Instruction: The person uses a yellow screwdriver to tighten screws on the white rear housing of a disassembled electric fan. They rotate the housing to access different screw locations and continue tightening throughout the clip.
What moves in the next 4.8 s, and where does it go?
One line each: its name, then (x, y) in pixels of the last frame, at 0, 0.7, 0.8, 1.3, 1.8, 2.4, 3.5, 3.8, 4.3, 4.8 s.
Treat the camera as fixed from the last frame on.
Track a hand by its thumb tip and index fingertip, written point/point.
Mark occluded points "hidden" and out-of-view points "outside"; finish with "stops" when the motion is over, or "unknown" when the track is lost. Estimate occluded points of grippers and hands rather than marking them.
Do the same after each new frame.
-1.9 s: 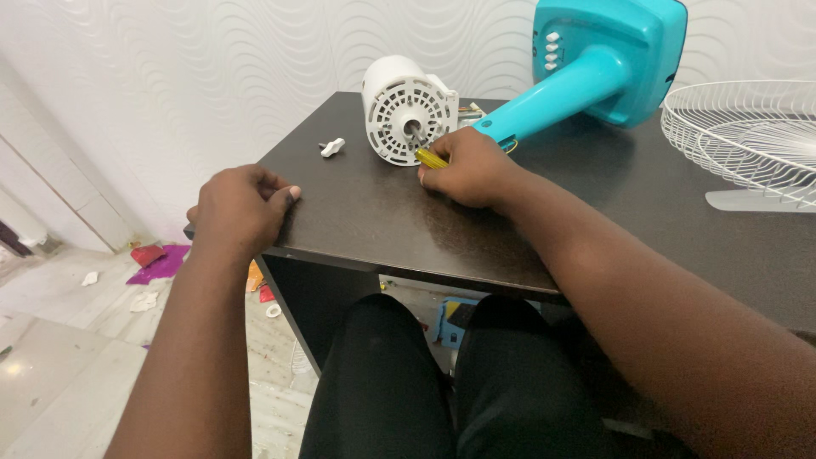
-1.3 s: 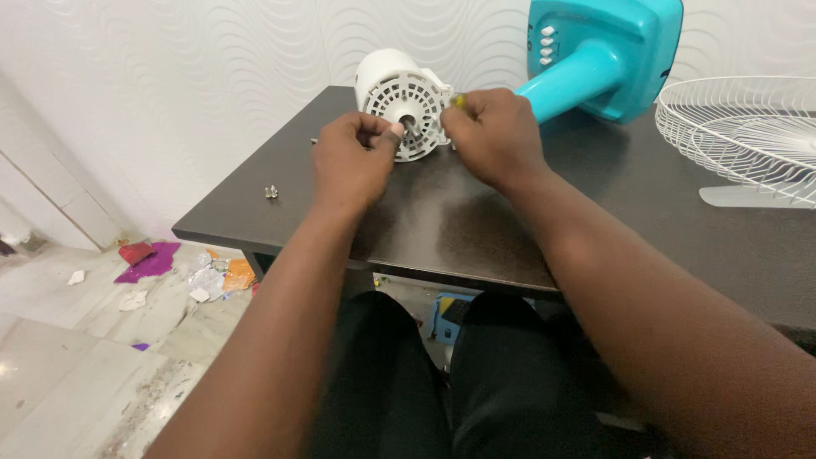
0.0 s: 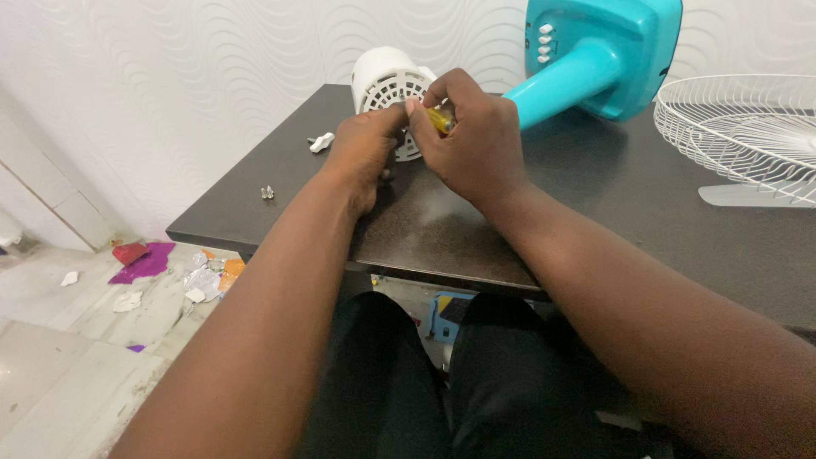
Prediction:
right hand: (409, 104)/(433, 102) (411, 109)/(431, 107) (409, 108)/(429, 104) (410, 103)/(442, 112) (411, 116)/(425, 97) (415, 122)/(419, 85) (413, 108)/(423, 78) (409, 107)/(421, 82) (412, 114)/(418, 79) (408, 113)/(424, 73)

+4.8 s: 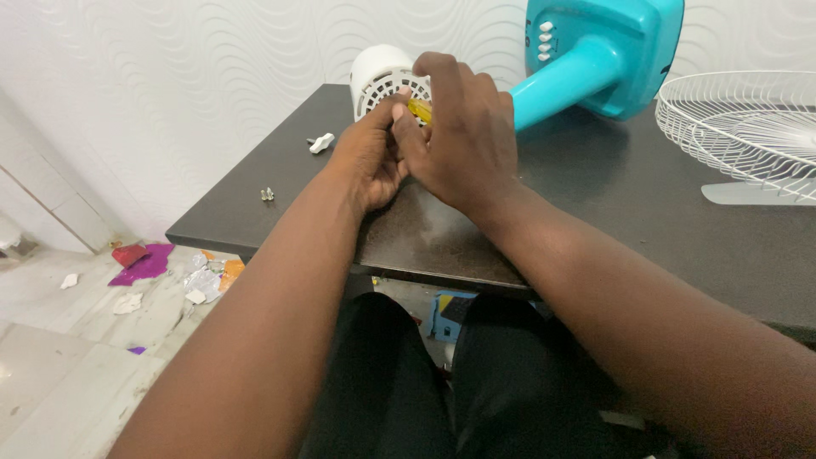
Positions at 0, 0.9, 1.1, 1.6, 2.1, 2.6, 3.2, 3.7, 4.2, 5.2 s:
yellow screwdriver: (420, 111) (422, 113) (421, 113) (423, 112) (428, 115) (433, 110) (450, 97) (451, 98) (450, 99) (444, 109)
white fan motor housing: (390, 87) (391, 88) (391, 88) (391, 87) (389, 87) (395, 82) (402, 85) (405, 83) (407, 81) (397, 93)
left hand: (399, 93)/(411, 116) (405, 91)/(413, 109) (401, 94)/(413, 113) (403, 93)/(413, 110) (398, 93)/(407, 113) (394, 99)/(388, 89) (399, 96)/(385, 93) (412, 96)/(383, 87) (405, 94)/(383, 85) (390, 106)/(358, 77)
right hand: (403, 113)/(418, 73) (407, 115)/(418, 56) (404, 114)/(418, 65) (405, 117)/(418, 58) (412, 122)/(418, 103) (418, 109)/(428, 89) (435, 99)/(448, 83) (437, 99)/(449, 83) (436, 100)/(448, 83) (425, 100)/(440, 95)

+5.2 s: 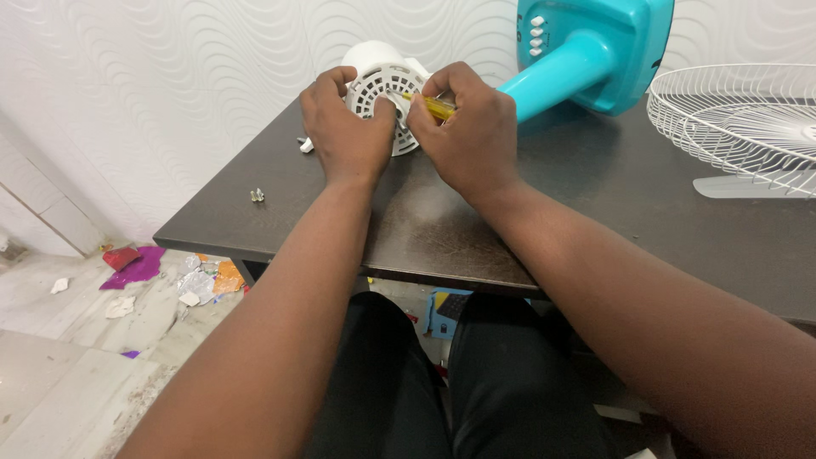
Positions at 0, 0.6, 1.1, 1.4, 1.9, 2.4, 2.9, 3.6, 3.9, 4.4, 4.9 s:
yellow screwdriver: (435, 107) (430, 103) (422, 107) (431, 108) (432, 112) (430, 113) (427, 111) (432, 114) (424, 106) (443, 92) (438, 106)
left hand: (381, 104)/(348, 75) (383, 106)/(353, 77) (384, 108)/(354, 72) (390, 106)/(383, 88) (394, 105)/(389, 94) (393, 107)/(387, 96) (394, 104)/(388, 97) (390, 105)/(375, 87) (387, 103)/(352, 74) stops
right hand: (416, 99)/(431, 94) (415, 106)/(424, 77) (412, 114)/(413, 68) (410, 102)/(423, 61) (407, 102)/(424, 72) (407, 102)/(422, 78) (408, 107)/(418, 76) (408, 110)/(416, 91) (408, 113)/(414, 94) (413, 85)/(428, 90) (407, 98)/(421, 87)

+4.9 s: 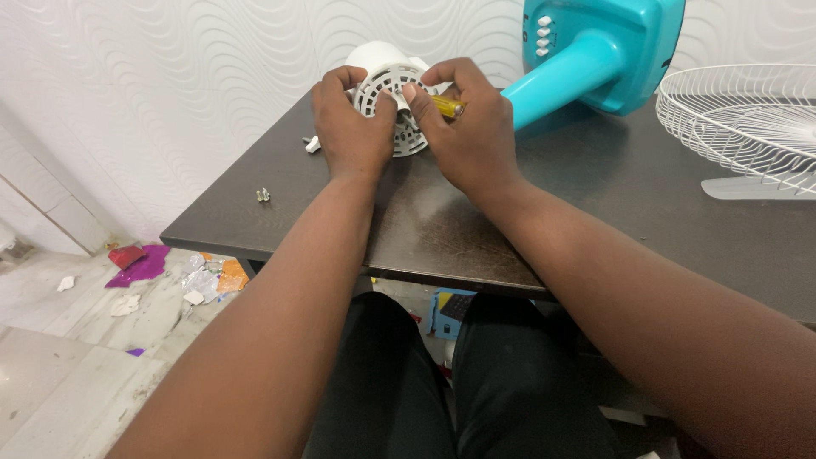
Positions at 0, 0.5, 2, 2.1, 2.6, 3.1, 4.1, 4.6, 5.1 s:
left hand: (386, 97)/(359, 78) (385, 96)/(356, 76) (386, 98)/(359, 80) (387, 98)/(358, 80) (386, 99)/(358, 79) (387, 96)/(358, 80) (393, 98)/(387, 98) stops
right hand: (411, 97)/(426, 86) (412, 99)/(417, 87) (410, 100)/(415, 88) (413, 96)/(426, 93) (411, 101)/(422, 75) (408, 98)/(424, 90) (454, 88)/(451, 88) (454, 87)/(452, 93) (453, 90)/(448, 95)

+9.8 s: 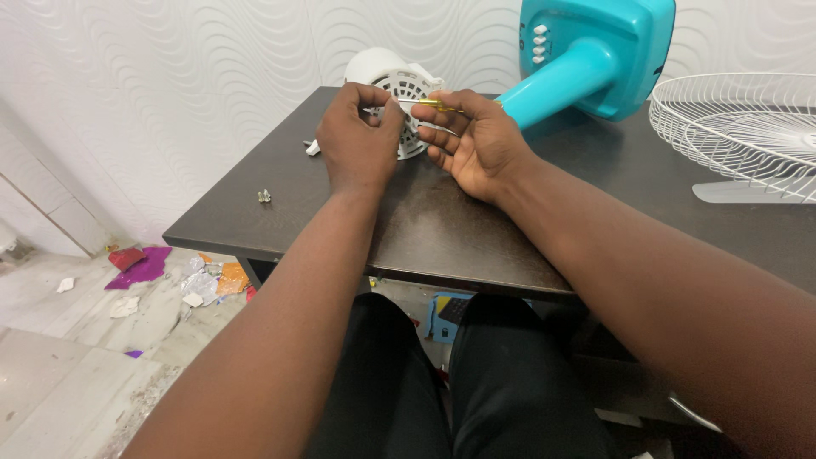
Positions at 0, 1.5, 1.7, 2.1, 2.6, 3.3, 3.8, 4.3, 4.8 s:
yellow screwdriver: (439, 105) (435, 109) (435, 109) (435, 109) (436, 110) (446, 105) (411, 136) (410, 143) (408, 142)
left hand: (396, 102)/(384, 102) (294, 196)/(267, 150) (290, 201)/(256, 151) (289, 201)/(241, 149) (286, 196)/(244, 173) (304, 158)/(282, 138) (378, 117)/(393, 130) (390, 125)/(399, 135) (386, 119)/(396, 134)
right hand: (447, 96)/(433, 97) (439, 102)/(431, 103) (440, 102)/(432, 104) (440, 102)/(432, 104) (440, 101)/(432, 104) (446, 97)/(440, 97) (398, 142)/(404, 126) (397, 148)/(403, 134) (398, 153)/(398, 133)

